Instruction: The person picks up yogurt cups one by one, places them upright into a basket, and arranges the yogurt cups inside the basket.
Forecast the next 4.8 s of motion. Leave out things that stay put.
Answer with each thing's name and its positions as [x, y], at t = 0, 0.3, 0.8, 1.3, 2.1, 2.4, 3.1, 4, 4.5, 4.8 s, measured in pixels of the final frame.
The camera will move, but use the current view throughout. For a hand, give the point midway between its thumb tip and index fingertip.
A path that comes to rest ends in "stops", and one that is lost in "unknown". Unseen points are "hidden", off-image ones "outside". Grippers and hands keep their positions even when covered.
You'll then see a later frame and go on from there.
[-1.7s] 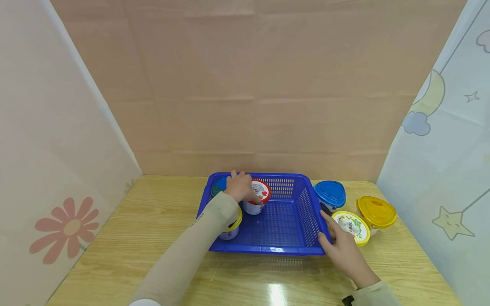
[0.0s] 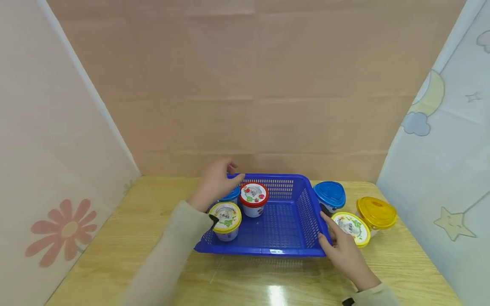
yogurt cup with yellow-rimmed white lid: [350, 232] [350, 232] [350, 232] [350, 232] [350, 232] [346, 233] [343, 232] [346, 232] [355, 221] [358, 211]
left hand: [244, 174] [214, 189] [201, 205] stops
right hand: [325, 225] [324, 225] [324, 226] [324, 225] [360, 224] [358, 228] [355, 226] [361, 231] [372, 220] [374, 209]

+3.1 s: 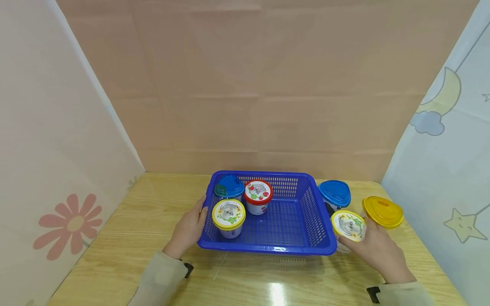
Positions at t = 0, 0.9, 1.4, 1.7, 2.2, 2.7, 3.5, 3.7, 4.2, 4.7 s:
yogurt cup with yellow-rimmed white lid: [348, 231] [351, 232] [360, 221] [363, 210] [341, 194] [303, 196] [269, 213] [266, 216] [262, 221] [261, 222]
right hand: [360, 226] [366, 231] [378, 220] [380, 209] [353, 195] [311, 195] [274, 212] [272, 216] [267, 221] [266, 220]

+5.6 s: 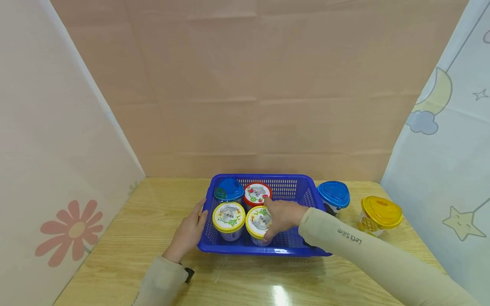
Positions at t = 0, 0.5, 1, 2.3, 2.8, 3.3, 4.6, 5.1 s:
yogurt cup with blue lid: [332, 198] [332, 198] [332, 198] [331, 197] [331, 197] [331, 197] [335, 193] [340, 186]
right hand: [266, 223] [266, 224] [266, 225] [337, 189] [345, 191] [344, 195] [350, 186] [354, 180]

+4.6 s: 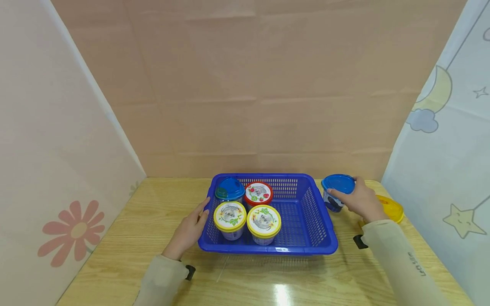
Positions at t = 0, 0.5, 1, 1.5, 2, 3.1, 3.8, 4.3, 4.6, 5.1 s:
yogurt cup with blue lid: [336, 191] [340, 184] [337, 177] [329, 173] [313, 174] [302, 181] [295, 185] [290, 189] stops
right hand: [350, 185] [354, 179] [350, 171] [342, 166] [325, 167] [313, 174] [303, 182] [298, 185] stops

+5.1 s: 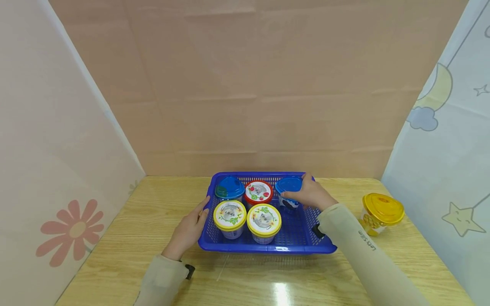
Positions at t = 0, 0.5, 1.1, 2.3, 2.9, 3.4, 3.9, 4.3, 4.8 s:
right hand: [298, 186] [298, 187] [299, 187] [300, 185] [315, 178] [353, 181] [382, 194] [394, 201] [396, 206]

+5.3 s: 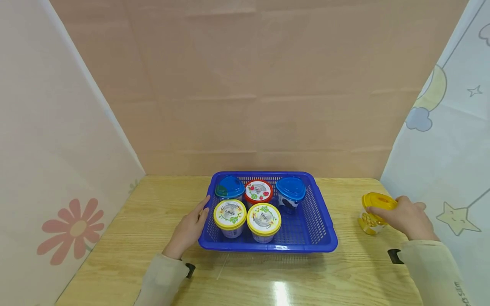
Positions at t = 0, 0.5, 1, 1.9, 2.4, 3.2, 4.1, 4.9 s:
yogurt cup with solid yellow lid: [377, 213] [374, 213] [367, 207] [350, 195] [327, 200] [305, 212] [300, 219] [297, 220]
right hand: [394, 207] [390, 207] [384, 201] [363, 189] [338, 194] [313, 206] [305, 214] [304, 217]

